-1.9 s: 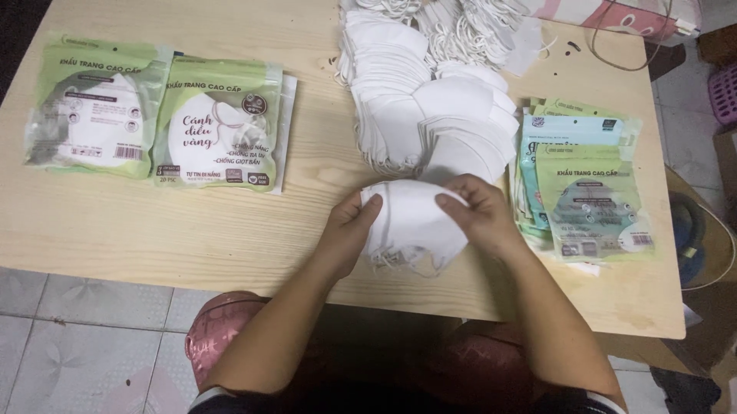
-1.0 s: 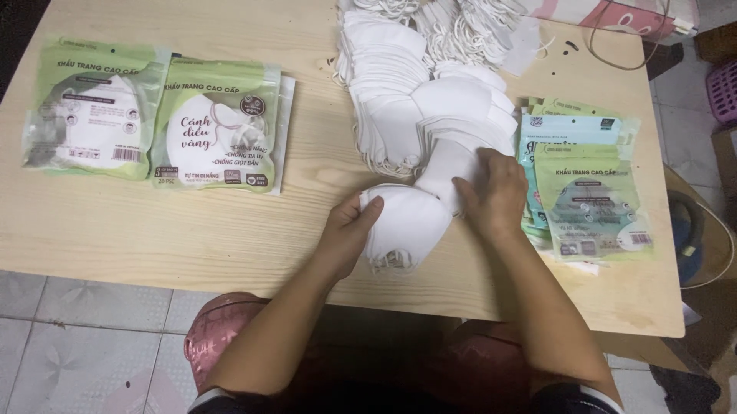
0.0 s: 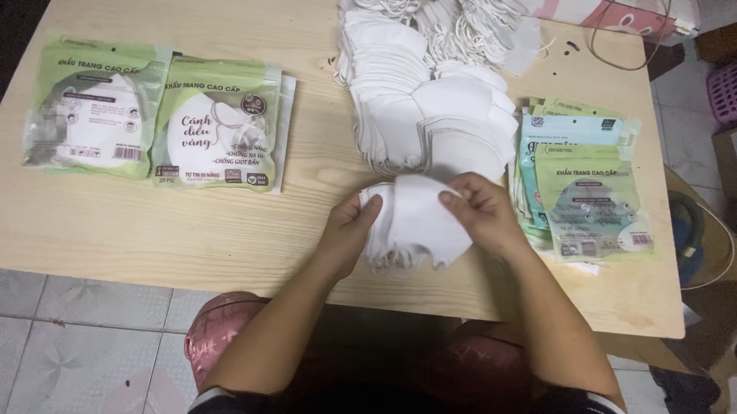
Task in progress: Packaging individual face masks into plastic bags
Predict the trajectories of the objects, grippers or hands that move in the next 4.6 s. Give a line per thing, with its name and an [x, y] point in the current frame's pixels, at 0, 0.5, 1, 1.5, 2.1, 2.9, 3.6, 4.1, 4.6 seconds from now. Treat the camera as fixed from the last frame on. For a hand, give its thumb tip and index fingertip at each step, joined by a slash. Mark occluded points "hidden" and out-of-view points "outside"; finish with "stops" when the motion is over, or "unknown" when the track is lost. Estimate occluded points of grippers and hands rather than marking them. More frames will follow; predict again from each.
white face mask: [431, 217] [408, 227] hidden hidden hidden hidden hidden hidden hidden
white face mask: hidden [462, 164] [457, 165] [455, 166] [449, 207] [410, 225] hidden hidden hidden
white face mask: hidden hidden hidden hidden hidden [463, 160] [458, 168] [459, 166] [437, 213]
left hand: [378, 194]/[389, 192] [383, 198]/[394, 199] [382, 198]/[392, 199] [381, 198]/[390, 197] [376, 197]/[386, 194] [380, 199]/[389, 197] [378, 211]/[397, 204] [380, 210]/[394, 202] [378, 199]/[389, 194]
right hand: [442, 197]/[444, 192] [423, 206]/[422, 203] [460, 182]/[485, 140] [462, 180]/[483, 143] [466, 189]/[465, 187] [442, 179]/[446, 174] [465, 177]/[485, 149] [471, 170]/[478, 166] [462, 197]/[474, 178]

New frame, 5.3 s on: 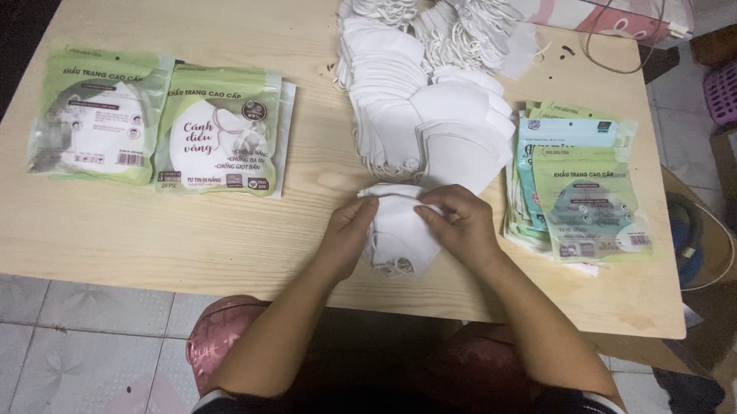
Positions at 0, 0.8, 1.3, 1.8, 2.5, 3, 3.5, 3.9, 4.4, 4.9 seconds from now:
white face mask: [404, 231] [402, 247] [429, 263] [418, 253] hidden hidden hidden hidden hidden hidden
white face mask: hidden hidden hidden [459, 163] [455, 167] [453, 167] [458, 172] [462, 184] [406, 218] [401, 220]
left hand: [372, 198]/[390, 203] [381, 206]/[398, 210] [381, 205]/[398, 219] [394, 211]/[406, 230] [382, 207]/[392, 210] [383, 207]/[392, 210] [383, 207]/[391, 210] [375, 201]/[383, 203] [366, 195]/[380, 196] [367, 199]/[376, 202]
right hand: [418, 207]/[421, 198] [401, 222]/[396, 215] [419, 232]/[419, 220] [411, 225]/[416, 218] [461, 181]/[481, 147] [464, 174]/[473, 160] [473, 183]/[482, 154] [472, 194]/[480, 156] [414, 226]/[412, 188] [407, 222]/[407, 187]

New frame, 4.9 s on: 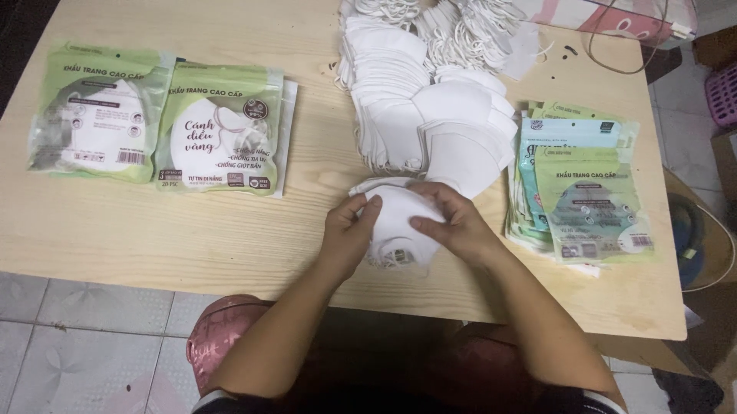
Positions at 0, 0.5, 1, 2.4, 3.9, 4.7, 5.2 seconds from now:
white face mask: [463, 161] [457, 164] [470, 168] [411, 223] hidden hidden hidden
white face mask: hidden hidden hidden [454, 156] [436, 210] [412, 217] hidden
left hand: [369, 199]/[378, 202] [369, 201]/[376, 201] [370, 198]/[378, 198] [371, 202]/[380, 198] [384, 194]/[389, 189] [375, 195]/[383, 193] [376, 196]/[383, 193]
right hand: [409, 223]/[409, 188] [461, 184]/[483, 147] [498, 167]/[504, 163] [459, 175]/[489, 131] [452, 213]/[456, 187] [464, 165]/[496, 121] [468, 165]/[488, 133]

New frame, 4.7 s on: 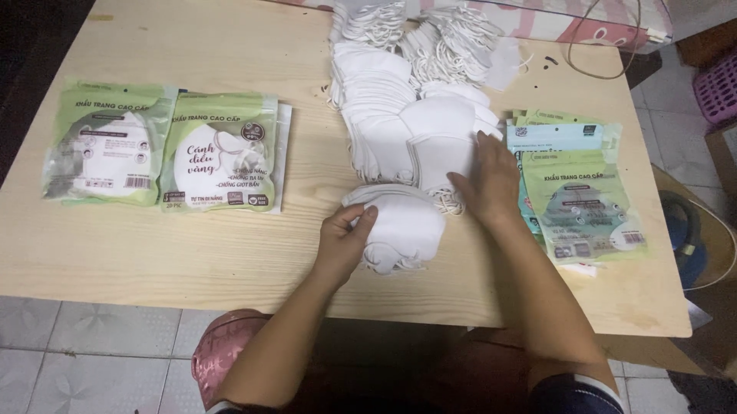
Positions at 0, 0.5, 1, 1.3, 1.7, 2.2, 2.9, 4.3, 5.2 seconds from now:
white face mask: [444, 164] [444, 167] [445, 169] [447, 167] [460, 182] [412, 227] [406, 227] hidden hidden
white face mask: hidden hidden hidden hidden hidden [443, 165] [443, 165] [446, 199] [408, 227]
right hand: [454, 175]/[480, 132] [458, 175]/[474, 144] [460, 178]/[477, 148] [462, 172]/[469, 163] [491, 173]/[496, 168] [431, 209]/[435, 205] [452, 169]/[467, 143] [466, 185]/[470, 175] [426, 207]/[430, 204]

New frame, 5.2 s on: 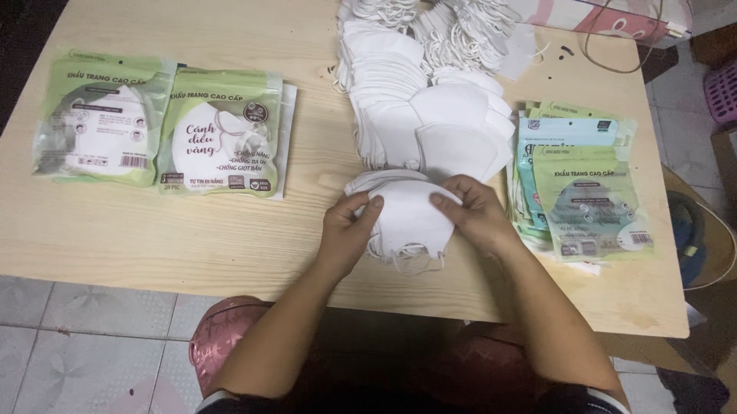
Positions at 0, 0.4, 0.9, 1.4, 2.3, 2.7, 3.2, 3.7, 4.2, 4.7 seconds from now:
stack of white face masks: [401, 214] [405, 216] [407, 218] [407, 216] [391, 215] [400, 212] [400, 211] [404, 216] [419, 206] [412, 184]
white face mask: [457, 152] [448, 154] [449, 157] [450, 153] [452, 185] [411, 209] [407, 212] hidden hidden hidden
left hand: [374, 198]/[380, 195] [374, 199]/[382, 198] [375, 201]/[382, 200] [375, 201]/[381, 199] [374, 199]/[380, 198] [363, 190]/[376, 191] [374, 197]/[378, 186] [379, 201]/[396, 193] [392, 190]/[407, 176] [388, 174]/[399, 160]
right hand: [433, 198]/[437, 194] [457, 171]/[484, 129] [464, 168]/[481, 138] [465, 173]/[487, 138] [465, 194]/[467, 170] [419, 213]/[423, 193] [420, 199]/[424, 180] [458, 168]/[482, 132] [470, 160]/[480, 142] [469, 160]/[470, 139]

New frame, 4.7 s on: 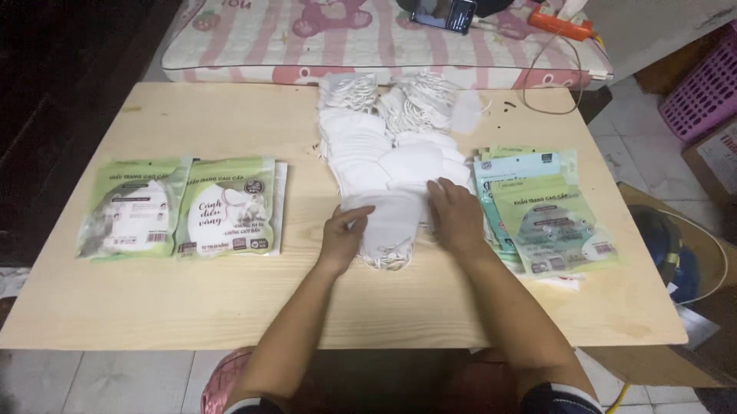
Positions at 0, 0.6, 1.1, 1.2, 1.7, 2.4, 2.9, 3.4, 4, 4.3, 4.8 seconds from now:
stack of white face masks: [385, 225] [378, 222] [380, 220] [383, 221] [382, 235] [380, 236] [381, 240] [384, 241] [289, 212] [302, 217] [335, 226]
white face mask: [415, 205] [433, 192] [383, 218] [385, 218] hidden hidden hidden hidden hidden hidden hidden
white face mask: hidden hidden hidden hidden hidden hidden hidden [373, 195] [369, 207] [377, 210] [392, 213]
left hand: [363, 219]/[371, 207] [359, 213]/[366, 201] [358, 200]/[366, 196] [358, 198]/[366, 195] [354, 213]/[361, 207] [343, 214]/[355, 213] [349, 219]/[359, 209] [365, 221]/[369, 209] [245, 210]/[252, 199] [264, 211]/[270, 206] [311, 212]/[319, 206]
right hand: [431, 200]/[428, 182] [467, 174]/[467, 170] [403, 201]/[402, 194] [402, 200]/[402, 193] [409, 215]/[404, 208] [408, 214]/[404, 209] [405, 218]/[399, 215] [401, 220]/[397, 215] [385, 215]/[397, 185] [394, 212]/[402, 189] [418, 201]/[421, 197]

